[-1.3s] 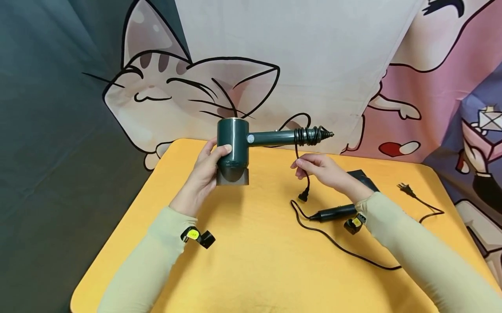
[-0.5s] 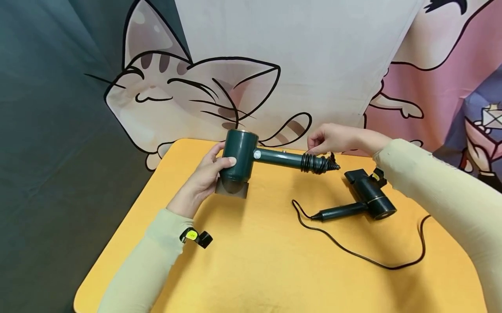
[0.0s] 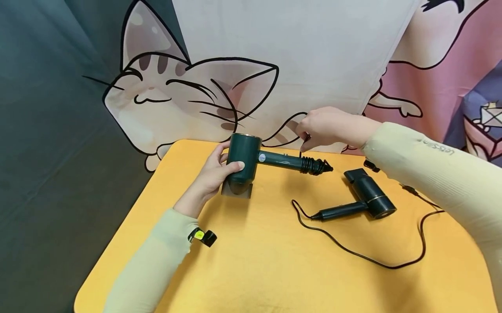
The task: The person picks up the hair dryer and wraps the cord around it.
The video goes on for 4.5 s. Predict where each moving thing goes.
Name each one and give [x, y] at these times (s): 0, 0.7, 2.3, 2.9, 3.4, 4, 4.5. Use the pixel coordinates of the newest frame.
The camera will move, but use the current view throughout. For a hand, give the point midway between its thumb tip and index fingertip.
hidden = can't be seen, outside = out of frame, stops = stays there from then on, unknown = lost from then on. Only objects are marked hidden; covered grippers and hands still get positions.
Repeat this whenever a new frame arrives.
green hair dryer with gray nozzle: [260, 159] [250, 147] [254, 160] [261, 170] [264, 173] stops
left hand: [238, 153] [227, 146] [228, 153] [237, 158] [241, 158] [245, 159] [247, 158]
right hand: [307, 147] [286, 147] [299, 171] [299, 173] [296, 182] [295, 191] [292, 194]

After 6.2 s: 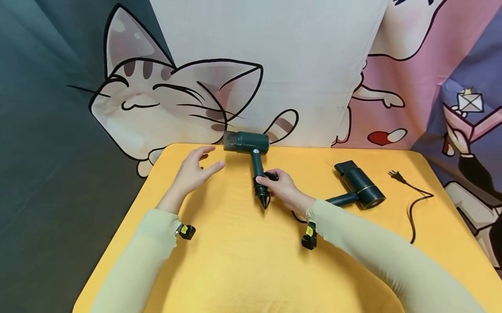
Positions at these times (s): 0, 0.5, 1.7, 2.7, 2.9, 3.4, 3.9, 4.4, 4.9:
left hand: [217, 155] [219, 171] unknown
right hand: [260, 176] [258, 177] [256, 181] [311, 160] [322, 164] [340, 188] [348, 203] [378, 190] [371, 192]

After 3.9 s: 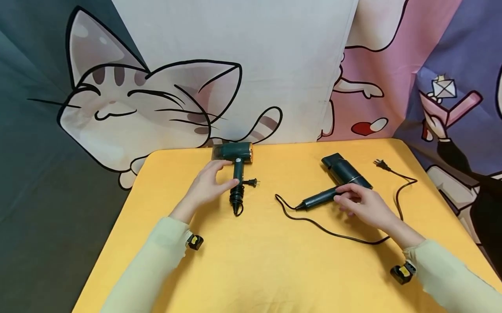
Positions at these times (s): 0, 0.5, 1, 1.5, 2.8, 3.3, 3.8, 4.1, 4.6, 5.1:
dark hair dryer with gold ring: [345, 180] [345, 180] [345, 182] [344, 181] [317, 161] [303, 165] [301, 164] [298, 162] [276, 149] [264, 143]
left hand: [233, 171] [242, 172] [248, 172] [252, 174] [271, 156] [282, 153] [286, 159] [281, 157] [261, 149] [250, 145]
right hand: [337, 196] [365, 180] [358, 183] [355, 184] [320, 152] [303, 157] [299, 158] [296, 154] [307, 147] [308, 156]

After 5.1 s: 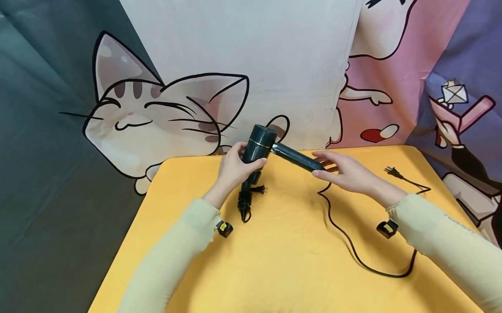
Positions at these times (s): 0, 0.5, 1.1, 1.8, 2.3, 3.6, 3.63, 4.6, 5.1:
dark hair dryer with gold ring: [266, 150] [268, 157] [271, 160] [275, 172] [272, 172] [247, 156] [247, 156] [249, 151] [251, 155]
left hand: [256, 153] [258, 160] [258, 161] [262, 168] [262, 167] [237, 151] [237, 151] [239, 145] [241, 149]
right hand: [314, 163] [309, 164] [314, 162] [316, 163] [313, 163] [332, 184] [332, 184] [308, 188] [312, 174]

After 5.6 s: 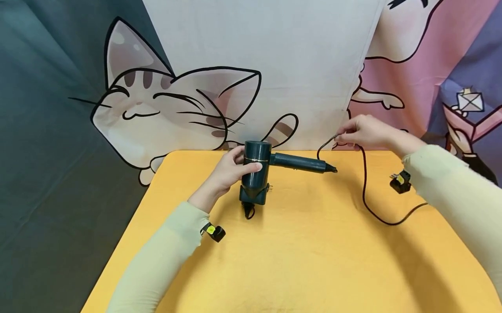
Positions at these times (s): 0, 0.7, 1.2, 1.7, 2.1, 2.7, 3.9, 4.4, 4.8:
dark hair dryer with gold ring: [264, 164] [256, 152] [255, 148] [259, 160] [261, 165] [256, 155] [257, 155] [259, 161] [264, 163]
left hand: [256, 156] [248, 147] [246, 144] [250, 154] [253, 157] [249, 150] [249, 148] [251, 155] [257, 157]
right hand: [336, 141] [321, 152] [314, 166] [324, 164] [329, 152] [312, 153] [310, 169] [321, 165] [330, 155]

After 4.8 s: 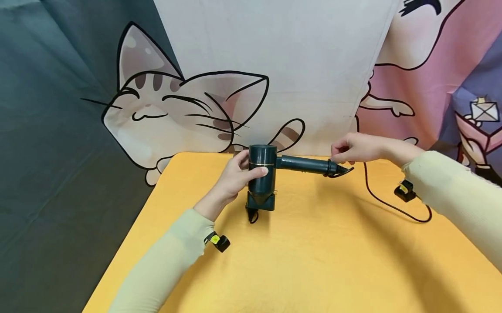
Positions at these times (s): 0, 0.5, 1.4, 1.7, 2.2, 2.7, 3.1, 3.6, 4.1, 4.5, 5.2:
dark hair dryer with gold ring: [269, 168] [271, 167] [261, 156] [259, 153] [262, 157] [263, 163] [263, 167] [266, 169] [260, 160] [253, 151] [254, 151]
left hand: [263, 161] [264, 160] [254, 151] [252, 149] [255, 151] [254, 156] [256, 160] [259, 161] [254, 154] [245, 146] [245, 146]
right hand: [337, 162] [329, 155] [313, 154] [314, 170] [313, 178] [319, 172] [326, 161] [324, 151] [313, 151] [306, 167] [306, 178]

